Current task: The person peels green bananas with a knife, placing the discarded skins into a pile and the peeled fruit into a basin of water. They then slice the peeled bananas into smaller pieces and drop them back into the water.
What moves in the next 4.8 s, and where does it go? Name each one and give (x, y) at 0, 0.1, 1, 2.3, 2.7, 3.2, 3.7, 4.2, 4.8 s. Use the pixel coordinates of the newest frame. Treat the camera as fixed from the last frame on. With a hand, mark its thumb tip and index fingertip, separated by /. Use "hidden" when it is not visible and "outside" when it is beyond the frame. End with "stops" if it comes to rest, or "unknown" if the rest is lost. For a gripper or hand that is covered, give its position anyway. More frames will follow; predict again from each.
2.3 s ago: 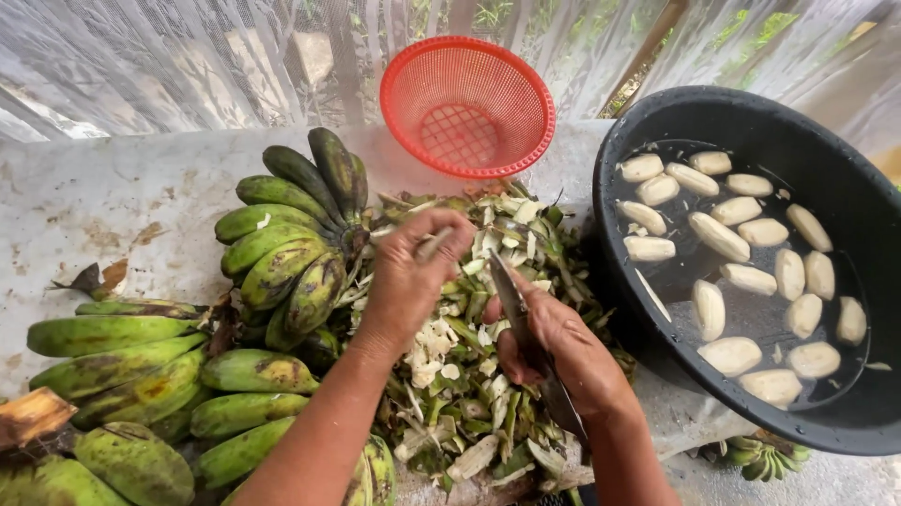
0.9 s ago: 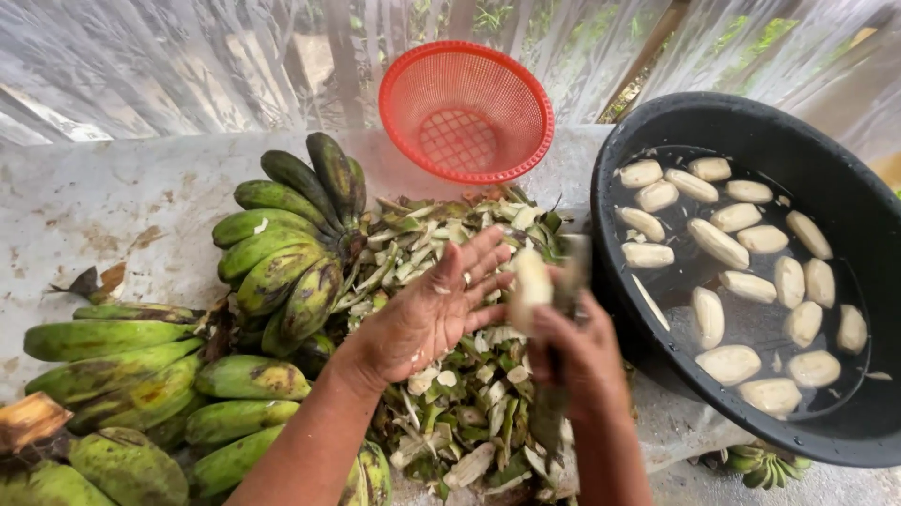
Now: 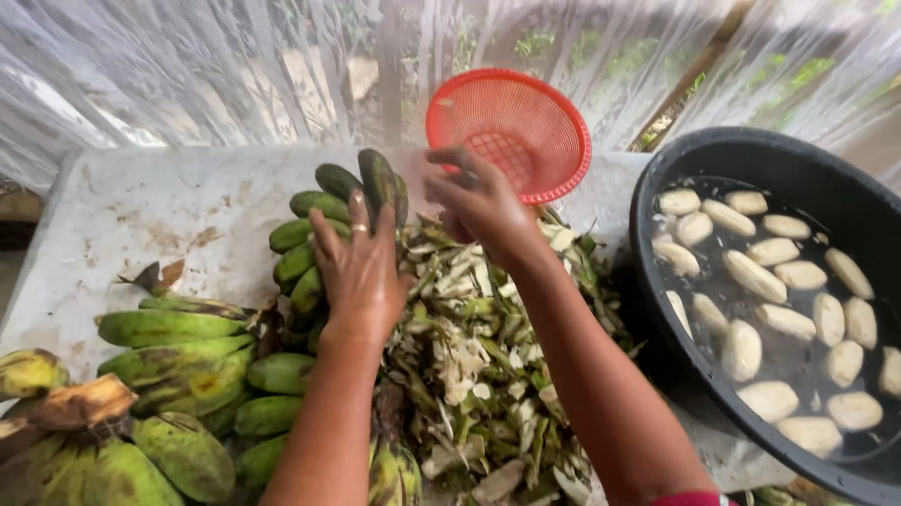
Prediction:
kitchen knife: (478, 231) (466, 220) (447, 183) (580, 242) (566, 303) (548, 331) (567, 356) (583, 340) (575, 371)
green banana: (398, 200) (398, 200) (411, 179) (478, 254) (504, 270) (528, 292) (541, 296) (492, 281) (486, 274)
left hand: (410, 277)/(385, 200) (388, 279)/(381, 206) (374, 274)/(373, 221) (496, 238)/(482, 231) (527, 293)/(524, 247) (546, 309)/(544, 279) (520, 285)/(522, 269) (534, 293)/(530, 274) (513, 255)/(510, 251)
right hand: (432, 184)/(431, 159) (392, 157)/(407, 136) (405, 162)/(415, 152) (628, 166)/(562, 173) (566, 314)/(553, 252) (541, 351)/(547, 279) (560, 302)/(551, 280) (599, 310)/(563, 287) (587, 327)/(532, 300)

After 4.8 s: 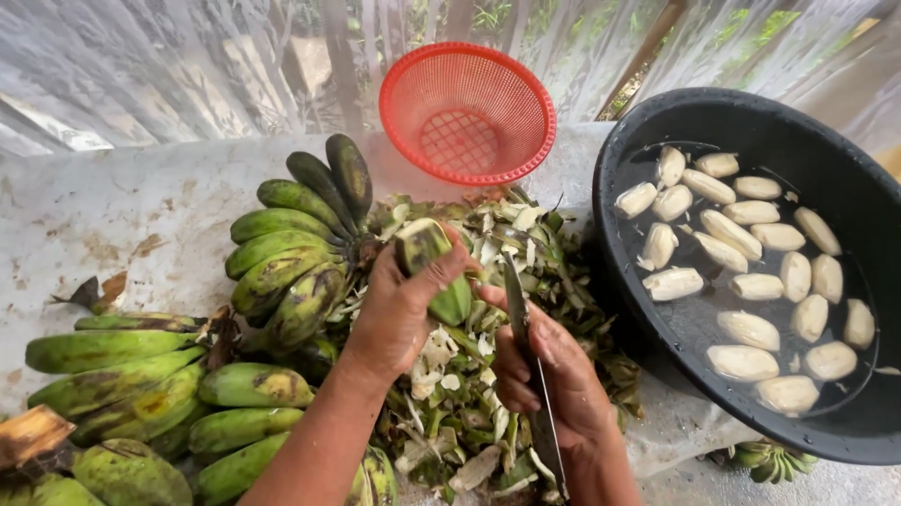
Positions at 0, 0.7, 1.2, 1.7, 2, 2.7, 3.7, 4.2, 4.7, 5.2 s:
kitchen knife: (532, 365) (521, 370) (531, 361) (517, 365) (489, 317) (494, 306) (569, 334) (486, 338) (483, 334) (477, 332)
green banana: (435, 271) (467, 278) (457, 271) (443, 248) (461, 250) (466, 252) (457, 254) (464, 260) stops
left hand: (457, 250)/(457, 245) (517, 283)/(482, 245) (499, 282)/(486, 258) (428, 232)/(446, 223) (448, 244)/(474, 238) (456, 252)/(472, 248) (428, 224)/(463, 215) (427, 232)/(472, 224) (427, 232)/(473, 227) (424, 240)/(451, 242)
right hand: (541, 319)/(485, 294) (540, 312)/(501, 325) (555, 311)/(514, 311) (516, 330)/(502, 273) (471, 330)/(514, 254) (482, 317)/(518, 254) (578, 284)/(586, 228) (475, 361)/(496, 271) (472, 353)/(481, 276) (463, 332)/(477, 273)

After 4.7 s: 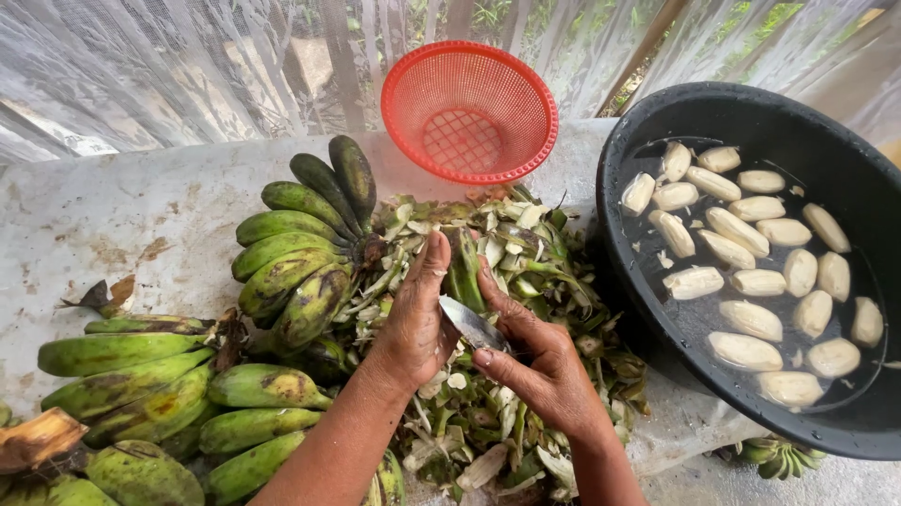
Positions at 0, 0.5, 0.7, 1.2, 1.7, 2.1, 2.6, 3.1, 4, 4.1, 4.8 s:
kitchen knife: (486, 337) (480, 336) (484, 350) (525, 364) (521, 330) (497, 316) (531, 309) (476, 296) (507, 312) (511, 317) (508, 340)
green banana: (463, 268) (461, 268) (457, 269) (465, 266) (466, 245) (449, 234) (422, 225) (447, 244) (455, 249) (458, 254) (442, 251)
left hand: (428, 237)/(474, 230) (426, 245)/(452, 246) (428, 248)/(452, 248) (435, 239)/(471, 228) (469, 248)/(478, 218) (461, 243)/(455, 208) (376, 208)/(414, 187) (412, 219)/(446, 198) (440, 231)/(461, 216) (441, 230)/(465, 218) (400, 211)/(445, 219)
right hand: (475, 357)/(483, 279) (466, 336)/(479, 277) (484, 329)/(483, 279) (529, 321)/(507, 258) (528, 287)/(491, 239) (504, 268)/(472, 234) (542, 248)/(501, 224) (465, 298)/(468, 233) (507, 265)/(484, 252) (513, 268)/(491, 256) (518, 285)/(498, 270)

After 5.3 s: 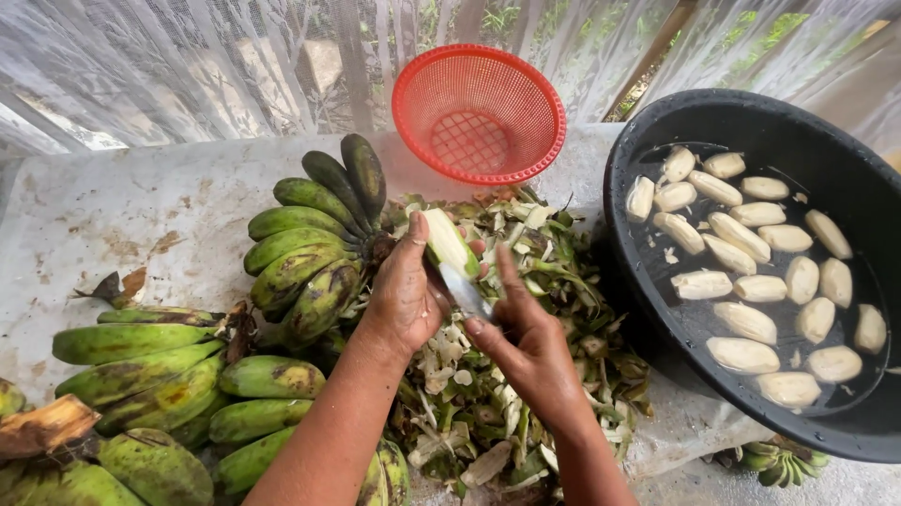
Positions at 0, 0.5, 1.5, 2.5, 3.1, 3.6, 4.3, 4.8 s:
kitchen knife: (480, 312) (502, 341) (577, 347) (512, 318) (533, 346) (511, 320) (538, 334) (495, 309)
green banana: (449, 246) (453, 250) (455, 244) (481, 241) (472, 243) (474, 241) (452, 235) (456, 238)
left hand: (406, 214)/(445, 217) (416, 219)/(452, 213) (436, 224)/(459, 213) (491, 260)/(489, 209) (456, 242)/(461, 205) (476, 251)/(471, 202) (431, 228)/(438, 192) (440, 232)/(447, 205)
right hand: (472, 321)/(506, 246) (494, 297)/(483, 271) (574, 267)/(575, 230) (510, 280)/(499, 232) (519, 298)/(500, 243) (505, 292)/(498, 249) (548, 278)/(505, 247) (483, 321)/(493, 253)

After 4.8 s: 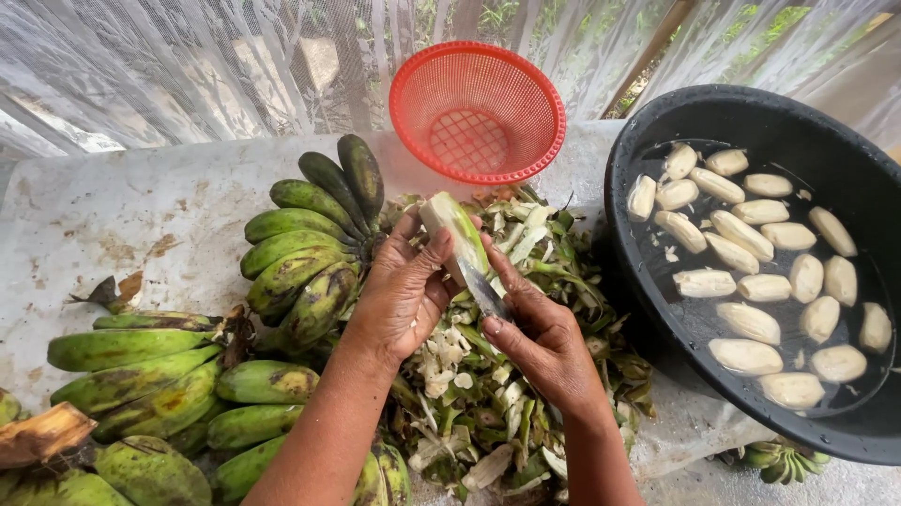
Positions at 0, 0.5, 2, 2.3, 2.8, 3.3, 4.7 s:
kitchen knife: (496, 309) (506, 322) (526, 318) (535, 318) (562, 325) (485, 308) (512, 335)
green banana: (456, 238) (458, 238) (479, 247) (487, 258) (421, 212) (446, 229) (474, 237)
left hand: (440, 232)/(447, 205) (448, 238)/(454, 204) (491, 269)/(490, 219) (499, 274)/(499, 233) (397, 211)/(417, 180) (427, 223)/(437, 200) (490, 262)/(478, 207)
right hand: (484, 322)/(494, 253) (497, 306)/(494, 260) (528, 289)/(509, 241) (546, 266)/(523, 254) (569, 268)/(547, 233) (469, 319)/(510, 237) (512, 297)/(503, 259)

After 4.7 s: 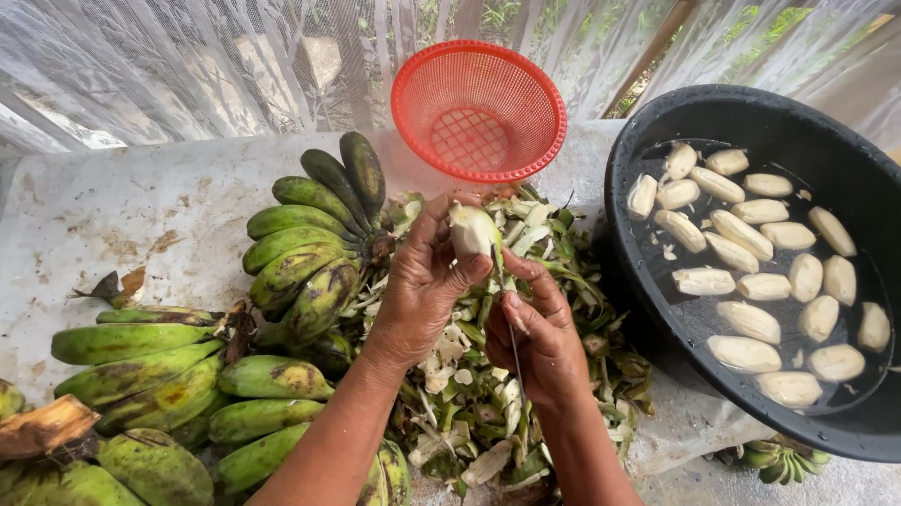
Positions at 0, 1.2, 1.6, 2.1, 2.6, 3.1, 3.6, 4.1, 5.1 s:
kitchen knife: (511, 335) (520, 331) (521, 321) (544, 321) (586, 318) (482, 303) (524, 322) (513, 320) (532, 331)
green banana: (473, 236) (476, 245) (484, 254) (485, 264) (426, 220) (445, 238) (462, 249) (467, 247) (469, 245)
left hand: (489, 261)/(478, 207) (490, 267)/(485, 200) (499, 281)/(492, 222) (501, 292)/(502, 231) (412, 218)/(435, 199) (430, 229)/(448, 213) (449, 238)/(466, 215) (449, 237)/(471, 205) (443, 234)/(461, 211)
right hand: (512, 297)/(502, 258) (514, 312)/(509, 249) (515, 305)/(506, 252) (551, 288)/(526, 268) (597, 272)/(561, 237) (465, 322)/(483, 250) (517, 293)/(505, 265) (496, 310)/(504, 243) (544, 275)/(516, 261)

